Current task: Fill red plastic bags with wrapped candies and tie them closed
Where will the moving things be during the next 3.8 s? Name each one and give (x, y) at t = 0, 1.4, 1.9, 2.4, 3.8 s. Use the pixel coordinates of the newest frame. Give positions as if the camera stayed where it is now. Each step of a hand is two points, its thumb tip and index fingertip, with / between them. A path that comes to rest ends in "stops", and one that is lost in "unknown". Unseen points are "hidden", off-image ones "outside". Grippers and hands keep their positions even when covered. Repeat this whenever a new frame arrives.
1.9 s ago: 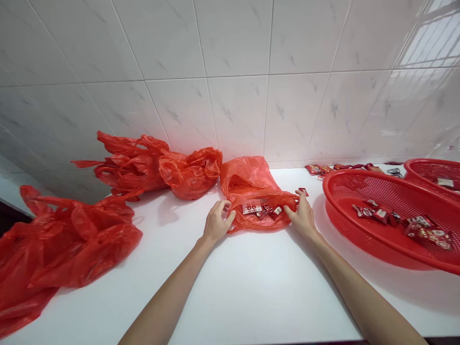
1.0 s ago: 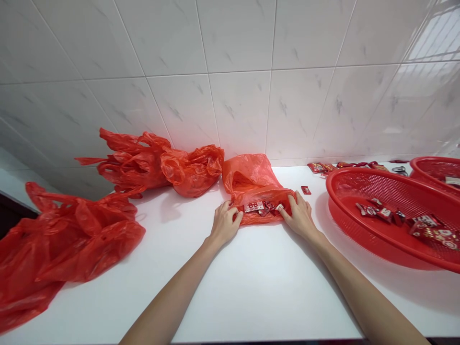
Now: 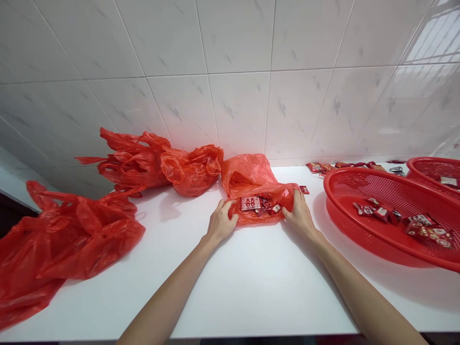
red plastic bag with candies: (260, 207) (258, 210) (256, 210) (258, 205) (247, 211)
left hand: (233, 213)/(236, 203) (229, 210)/(236, 201) (234, 211)/(239, 203) (226, 205)/(234, 196) (217, 158)/(214, 152)

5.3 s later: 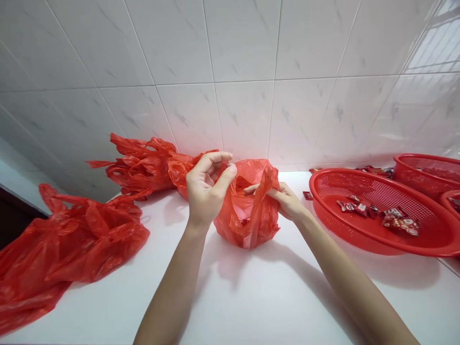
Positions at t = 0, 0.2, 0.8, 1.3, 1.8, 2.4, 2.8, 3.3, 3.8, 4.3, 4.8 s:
red plastic bag with candies: (247, 215) (253, 209) (259, 210) (261, 215) (264, 217) (264, 223) (251, 238) (245, 230) (259, 215) (251, 209) (249, 211)
left hand: (235, 166)/(233, 160) (225, 165)/(225, 161) (235, 173)/(228, 156) (253, 193)/(252, 177) (256, 173)/(256, 185) (270, 182)/(271, 194) (261, 172)/(264, 172) (230, 160)/(234, 163) (240, 190)/(233, 171) (217, 173)/(215, 167) (210, 162)/(218, 159)
right hand: (264, 186)/(255, 196) (271, 178)/(266, 188) (274, 171)/(279, 181) (276, 173)/(275, 176) (286, 162)/(291, 181) (275, 168)/(281, 190) (270, 191)/(260, 182) (276, 168)/(270, 175) (287, 161)/(286, 169) (294, 158)/(293, 167) (289, 160)/(287, 171)

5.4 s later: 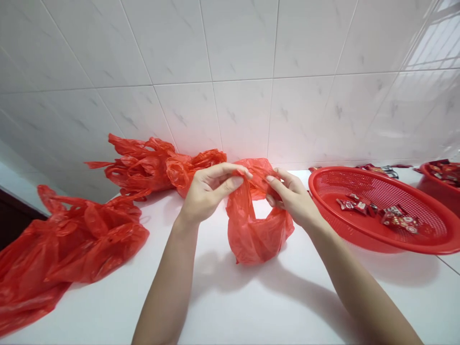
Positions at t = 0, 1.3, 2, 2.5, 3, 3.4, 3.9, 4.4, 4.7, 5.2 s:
red plastic bag with candies: (257, 233) (260, 240) (250, 227) (251, 224) (244, 212) (243, 212) (262, 240) (251, 246) (254, 245) (256, 240)
left hand: (244, 176)/(248, 174) (267, 194)/(260, 208) (253, 178)/(255, 182) (243, 188)/(238, 183) (234, 189)/(228, 185) (223, 164)/(216, 160) (267, 188)/(263, 172) (249, 178)/(232, 147) (252, 182)/(236, 149) (270, 198)/(259, 157)
right hand: (264, 174)/(273, 185) (266, 195)/(263, 191) (265, 191)/(272, 198) (288, 208)/(287, 213) (289, 205)/(293, 213) (283, 179)/(283, 191) (262, 187)/(266, 180) (230, 228)/(235, 219) (231, 225)/(234, 223) (238, 209)/(243, 215)

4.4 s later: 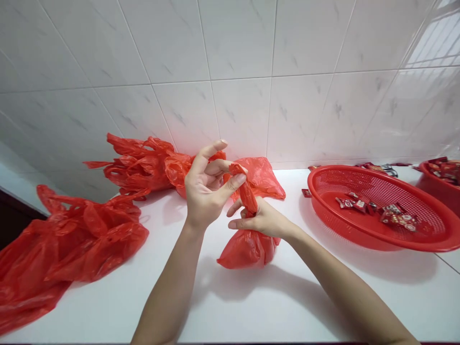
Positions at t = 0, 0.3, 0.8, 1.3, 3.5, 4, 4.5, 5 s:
red plastic bag with candies: (249, 244) (250, 243) (253, 238) (261, 225) (144, 221) stops
left hand: (247, 176)/(229, 146) (250, 181)/(233, 147) (268, 196)/(257, 155) unknown
right hand: (228, 227)/(234, 218) (229, 224)/(233, 221) (237, 208)/(242, 214) (247, 209)/(255, 214) unknown

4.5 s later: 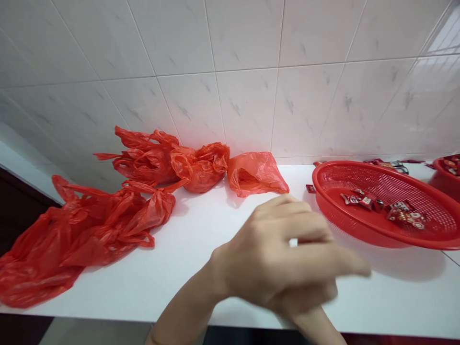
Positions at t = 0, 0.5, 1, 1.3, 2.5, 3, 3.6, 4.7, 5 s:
empty red plastic bag: hidden hidden (242, 178) (243, 180) (262, 195) (258, 202) (270, 223) (260, 221) (261, 219)
left hand: (323, 268)/(342, 257) (253, 194)/(254, 192) (258, 187)/(254, 182) (259, 186)/(256, 182) (244, 180)/(248, 178) (223, 201)/(220, 195) (269, 216)/(269, 228) (231, 237)/(238, 239) (242, 226)/(250, 227)

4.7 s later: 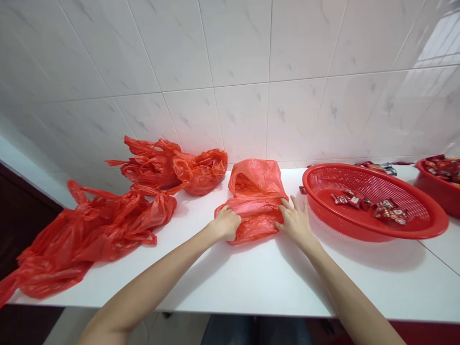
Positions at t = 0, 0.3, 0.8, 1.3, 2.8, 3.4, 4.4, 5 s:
left hand: (227, 235)/(234, 236) (238, 224)/(245, 225) (239, 231)/(244, 237) (246, 225)/(251, 231) (236, 231)/(246, 228) (236, 229)/(246, 224) (236, 224)/(245, 218) (227, 217)/(241, 214)
right hand: (278, 221)/(276, 212) (278, 219)/(271, 211) (274, 221)/(270, 225) (277, 218)/(274, 221) (279, 226)/(272, 223) (289, 229)/(277, 223) (291, 227)/(279, 226) (286, 222)/(278, 215)

